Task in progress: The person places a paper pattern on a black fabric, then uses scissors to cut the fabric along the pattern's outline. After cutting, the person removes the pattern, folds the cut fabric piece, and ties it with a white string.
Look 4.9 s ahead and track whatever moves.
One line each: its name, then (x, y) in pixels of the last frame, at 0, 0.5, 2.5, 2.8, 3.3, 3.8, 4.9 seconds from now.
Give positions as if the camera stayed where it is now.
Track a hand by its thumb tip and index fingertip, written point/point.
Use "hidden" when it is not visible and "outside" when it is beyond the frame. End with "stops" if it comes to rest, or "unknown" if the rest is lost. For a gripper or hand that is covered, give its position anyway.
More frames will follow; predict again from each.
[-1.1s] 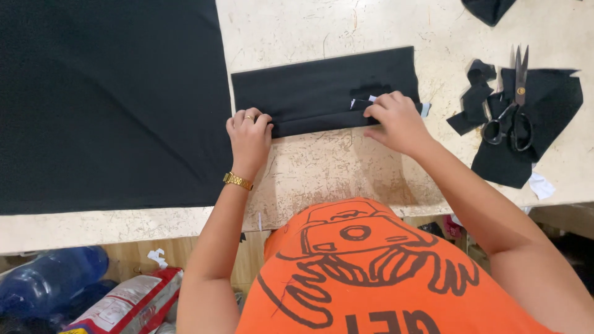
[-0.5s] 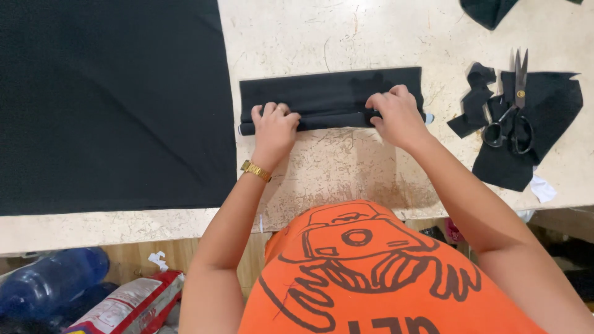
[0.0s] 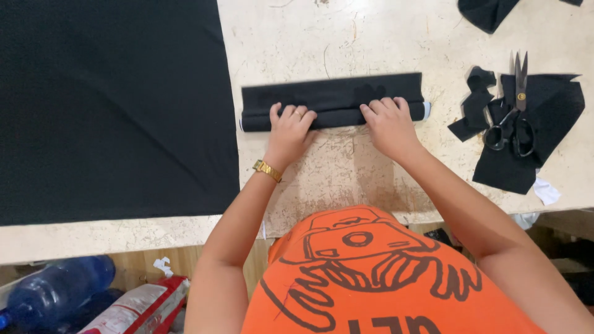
black fabric bundle: (334, 104) (332, 118) (277, 142) (271, 135) (335, 148) (333, 174) (338, 147)
white fabric string: hidden hidden hidden (320, 125) (309, 152) (308, 154) (341, 152)
left hand: (316, 133)/(313, 117) (311, 125)/(305, 112) (268, 131)/(294, 133) (261, 135)/(286, 133) (336, 164)/(323, 146) (327, 178)/(324, 164) (342, 164)/(338, 156)
right hand: (370, 124)/(365, 108) (355, 137)/(347, 118) outside (349, 161)/(343, 155) (357, 169)/(363, 168) (322, 160)/(330, 155) (333, 151)/(334, 147)

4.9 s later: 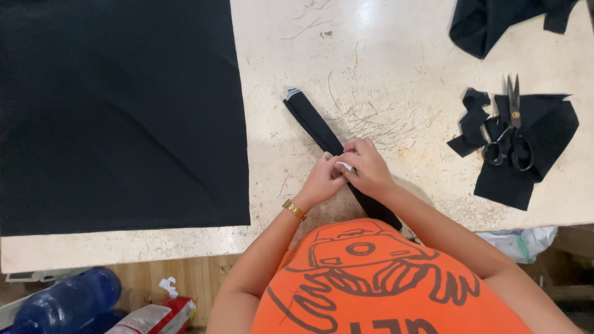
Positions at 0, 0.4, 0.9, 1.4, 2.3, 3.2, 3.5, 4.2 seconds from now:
black fabric bundle: (342, 161) (340, 164) (338, 169) (336, 168) (331, 160) (332, 161) (333, 167) (328, 164)
white fabric string: (345, 166) (338, 158) (337, 169) (336, 185) (336, 158) (342, 153) (335, 159) (335, 164)
left hand: (346, 178)/(343, 170) (337, 166)/(333, 153) (336, 168)/(338, 170) (339, 172)/(340, 176) (305, 166)/(305, 160) (345, 162)/(339, 163) (336, 163)/(339, 164) (332, 166)/(339, 150)
right hand: (337, 165)/(338, 161) (337, 154)/(338, 149) (340, 182)/(341, 161) (340, 173)/(347, 173) (362, 156)/(360, 154) (352, 150)/(346, 135) (346, 161)/(342, 160) (339, 185)/(342, 182)

